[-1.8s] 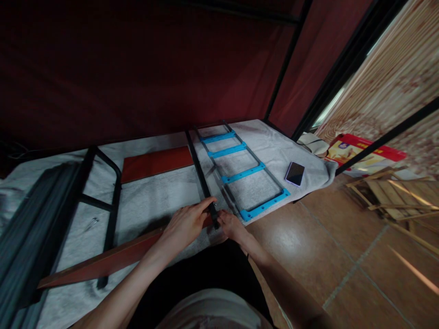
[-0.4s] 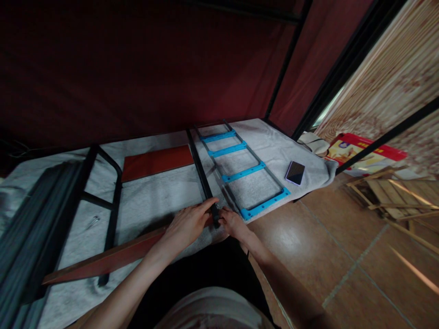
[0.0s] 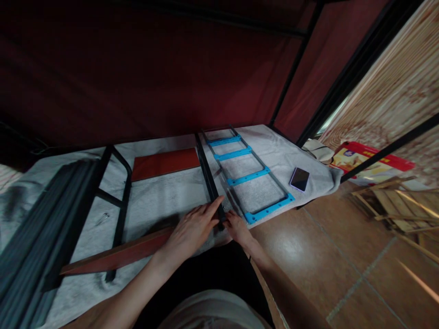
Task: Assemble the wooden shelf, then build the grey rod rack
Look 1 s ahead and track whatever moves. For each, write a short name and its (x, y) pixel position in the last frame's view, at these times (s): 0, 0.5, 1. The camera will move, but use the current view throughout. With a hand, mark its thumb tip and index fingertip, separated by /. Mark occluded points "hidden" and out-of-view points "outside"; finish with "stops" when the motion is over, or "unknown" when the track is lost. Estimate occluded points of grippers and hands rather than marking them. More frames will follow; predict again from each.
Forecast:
black metal side frame: (209, 179) (209, 179) (202, 174)
reddish-brown wooden board: (134, 250) (159, 240) (160, 243)
right hand: (225, 223)/(221, 223) (229, 205)/(229, 213) (224, 207)/(226, 214)

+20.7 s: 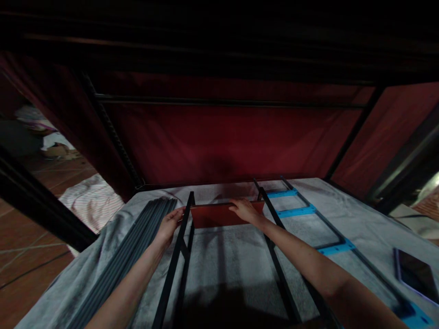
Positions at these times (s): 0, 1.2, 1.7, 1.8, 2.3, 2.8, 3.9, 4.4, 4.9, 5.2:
left hand: (186, 210)/(188, 209) (190, 210)/(192, 208) (177, 246)/(176, 249) unknown

